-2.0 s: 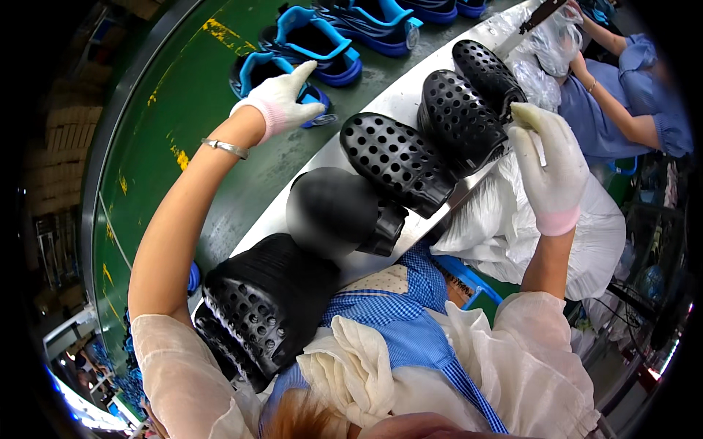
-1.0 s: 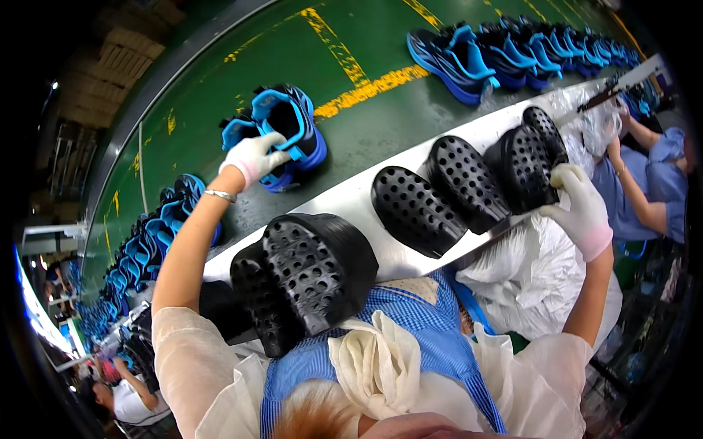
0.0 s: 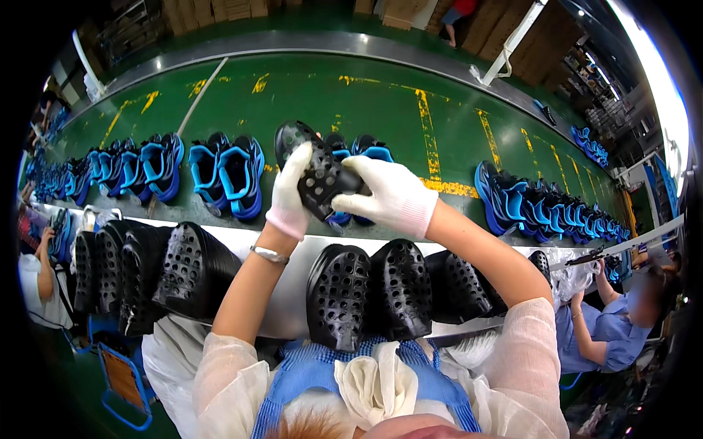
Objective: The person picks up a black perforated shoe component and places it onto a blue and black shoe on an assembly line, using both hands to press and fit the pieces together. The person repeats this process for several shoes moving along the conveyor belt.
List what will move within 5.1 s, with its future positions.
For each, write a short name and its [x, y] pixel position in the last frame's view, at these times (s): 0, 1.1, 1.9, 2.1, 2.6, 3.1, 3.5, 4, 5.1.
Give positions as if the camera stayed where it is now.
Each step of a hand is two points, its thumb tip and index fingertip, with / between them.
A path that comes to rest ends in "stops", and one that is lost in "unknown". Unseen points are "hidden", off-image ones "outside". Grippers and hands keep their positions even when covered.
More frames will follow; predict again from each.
blue and black sneaker: [336, 154] [331, 174] [323, 171] [321, 170] [324, 163] [304, 160] [291, 165] stops
blue and black sneaker: [371, 154] [371, 154] [371, 154] [371, 154] [371, 154] [371, 154] [396, 181] [378, 174] [364, 165]
black perforated shoe insert: [315, 170] [347, 175] hidden hidden hidden hidden hidden hidden hidden
black perforated shoe insert: hidden hidden hidden hidden [535, 278] [535, 278] [535, 278] [535, 278] [495, 186]
left hand: [303, 145]/[322, 138] [363, 212]/[358, 204] [361, 222]/[351, 212] [358, 219]/[349, 211] [345, 174]/[328, 178] [311, 188]/[306, 168] [358, 206]/[362, 191] [361, 206]/[362, 200] [403, 196]/[392, 165]
right hand: [340, 205]/[347, 173] [360, 179]/[370, 178] [347, 179]/[342, 176] [346, 178]/[342, 175] [500, 202]/[500, 198] [566, 268]/[569, 264] [553, 284]/[561, 277] [546, 287]/[559, 281] [507, 214]/[521, 193]

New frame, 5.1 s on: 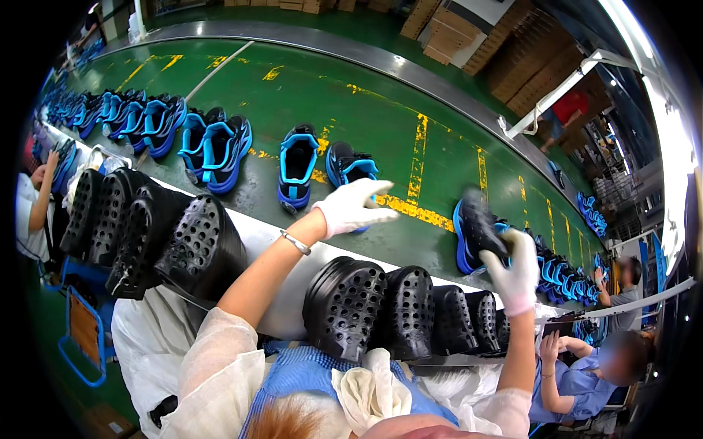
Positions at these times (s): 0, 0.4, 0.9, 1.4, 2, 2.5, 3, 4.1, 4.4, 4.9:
blue and black sneaker: [351, 170] [351, 170] [346, 175] [342, 175] [334, 173] [332, 170] [332, 177] [312, 171] [304, 173] [295, 170]
blue and black sneaker: [467, 244] [467, 244] [467, 244] [467, 244] [467, 244] [467, 244] [467, 244] [416, 217] stops
blue and black sneaker: [502, 252] [502, 252] [502, 252] [502, 252] [502, 252] [502, 252] [502, 252] [450, 221] [440, 221] [440, 221]
black perforated shoe insert: [481, 227] [357, 181] [381, 201] [376, 193] hidden hidden hidden hidden hidden hidden
left hand: [389, 216]/[386, 186] [359, 182]/[373, 172] [364, 216]/[355, 199] [368, 217]/[369, 207] [369, 221]/[360, 216] [366, 215]/[355, 214] [352, 209]/[339, 213] [329, 209]/[315, 205] [316, 206]/[311, 188] [402, 235]/[415, 220]
right hand: [487, 257]/[506, 238] [384, 215]/[396, 194] [399, 222]/[416, 215] [394, 195]/[414, 193] [352, 183]/[350, 181] [345, 177]/[347, 176] [471, 217]/[478, 219] [434, 225]/[444, 229] [511, 256]/[510, 252] [548, 342]/[550, 337]

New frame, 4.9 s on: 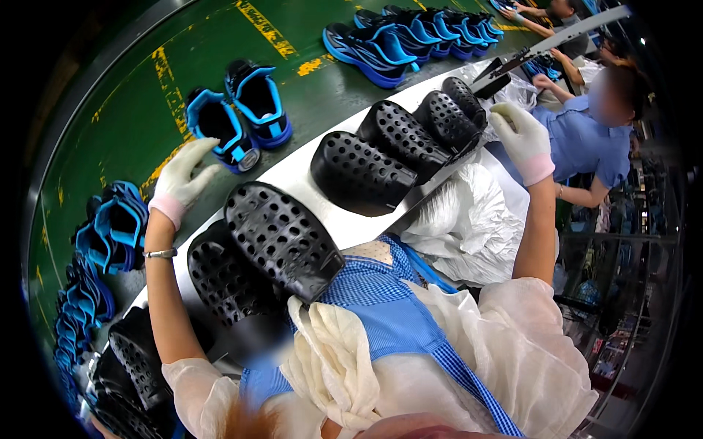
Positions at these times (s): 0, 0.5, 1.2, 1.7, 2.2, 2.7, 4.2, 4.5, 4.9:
blue and black sneaker: [220, 130] [210, 138] [122, 211] [122, 211] [122, 211] [144, 180] [168, 161] [169, 167] [147, 175]
black perforated shoe insert: [448, 119] [450, 122] [337, 54] [152, 174] [185, 142] [200, 133] hidden hidden hidden
left hand: [212, 169]/[213, 142] [219, 173]/[216, 166] [206, 151]/[201, 124] [119, 172]/[130, 149] [177, 169]/[179, 157] [229, 164]/[222, 157] [227, 175]/[217, 179] [209, 185]/[200, 190] [160, 193]/[144, 172]
right hand: [491, 118]/[491, 109] [471, 147]/[478, 129] [391, 97]/[395, 62] [170, 184]/[163, 142] [200, 153]/[229, 123] [204, 131]/[227, 105] [209, 135]/[218, 125] [386, 33]/[386, 29] [505, 109]/[508, 102]

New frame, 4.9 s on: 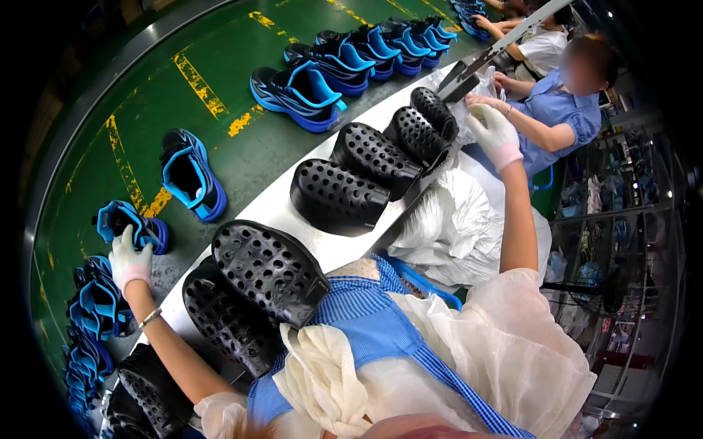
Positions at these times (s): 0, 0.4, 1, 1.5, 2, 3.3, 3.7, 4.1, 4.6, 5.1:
blue and black sneaker: [132, 227] [117, 238] stops
blue and black sneaker: [192, 176] [191, 172] [189, 171] [187, 214] [187, 214] [166, 171] [168, 171] [170, 179] [168, 186] [167, 189]
blue and black sneaker: [297, 97] [297, 97] [297, 97] [297, 97] [297, 97] [297, 97] [297, 97] [297, 97] [286, 103] [236, 129]
blue and black sneaker: [332, 66] [332, 66] [332, 66] [332, 66] [332, 66] [332, 66] [332, 66] [332, 66] [321, 73] [270, 96]
black perforated shoe insert: [420, 134] [420, 132] [383, 64] [145, 206] [182, 178] hidden hidden hidden hidden hidden
left hand: [146, 242]/[129, 223] [202, 211]/[194, 194] [203, 206]/[190, 189] [132, 215]/[146, 181] [195, 201]/[189, 192] [222, 186]/[219, 198] [221, 183]/[215, 199] [207, 187]/[197, 199] [201, 196]/[193, 204] [199, 198]/[189, 205]
right hand: [466, 119]/[470, 111] [439, 126]/[448, 109] [400, 94]/[412, 68] [173, 207]/[170, 174] [202, 176]/[215, 158] [192, 165]/[189, 163] [187, 167]/[184, 164] [276, 76]/[297, 67] [310, 86]/[339, 68] [255, 110]/[264, 100]

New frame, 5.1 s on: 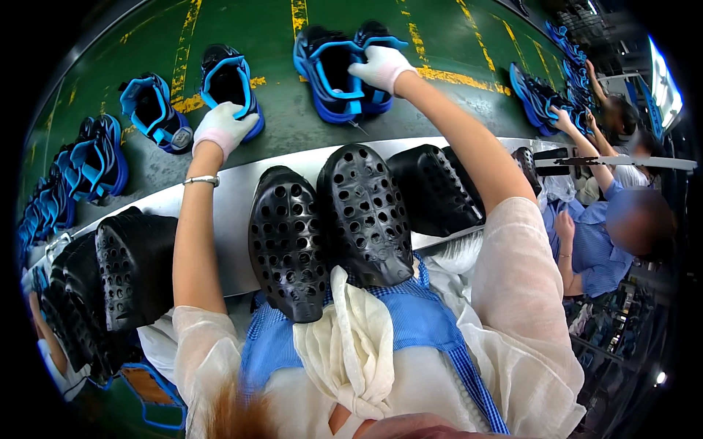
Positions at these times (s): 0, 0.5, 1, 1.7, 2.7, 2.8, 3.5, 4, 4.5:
blue and black sneaker: [230, 90] [228, 89] [238, 89] [189, 96] stops
blue and black sneaker: [330, 75] [328, 84] [328, 84] [328, 84] [328, 84] [278, 64] [281, 63] [277, 64] [286, 68]
blue and black sneaker: [376, 66] [350, 53] stops
black perforated shoe insert: hidden [519, 184] [516, 183] [414, 78] [328, 85] [326, 90] hidden hidden hidden
left hand: [255, 116]/[240, 117] [244, 112]/[229, 107] [239, 90]/[229, 78] [304, 32]/[341, 32] [299, 93]/[294, 87] [306, 114]/[301, 95] [322, 115]/[310, 106] [320, 116]/[302, 112] [312, 111]/[294, 113]
right hand: [357, 69]/[368, 66] [531, 156]/[530, 148] [526, 213]/[531, 195] [469, 128]/[474, 88] [348, 93]/[371, 93] [346, 89]/[373, 87] [299, 72]/[295, 64] [285, 69]/[295, 66] [525, 117]/[520, 112]

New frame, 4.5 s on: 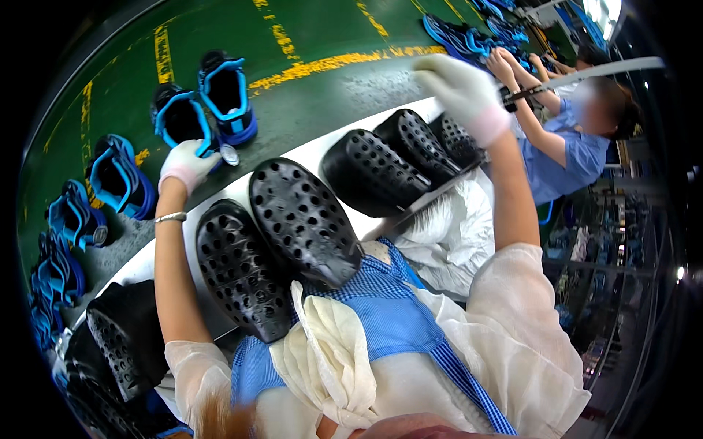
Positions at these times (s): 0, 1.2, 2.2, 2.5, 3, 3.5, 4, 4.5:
blue and black sneaker: [185, 123] [166, 136] stops
blue and black sneaker: [227, 97] [227, 97] [227, 97] [227, 97] [210, 94] [209, 94] [209, 95] [208, 101]
black perforated shoe insert: [456, 137] [473, 117] [186, 129] [213, 104] [241, 97] [245, 97] [249, 97] [254, 97]
left hand: [219, 153]/[207, 161] [192, 150]/[178, 128] [177, 99]/[196, 94] [199, 115]/[210, 114] [245, 125]/[241, 116] [251, 127]/[244, 121] [256, 130]/[243, 136] [249, 128]/[234, 124]
right hand: [418, 77]/[415, 73] [481, 147]/[496, 132] [221, 138]/[251, 119] [245, 104]/[270, 102] [251, 78]/[275, 66] [215, 97]/[226, 92] [217, 96]/[231, 88] [270, 72]/[301, 75]

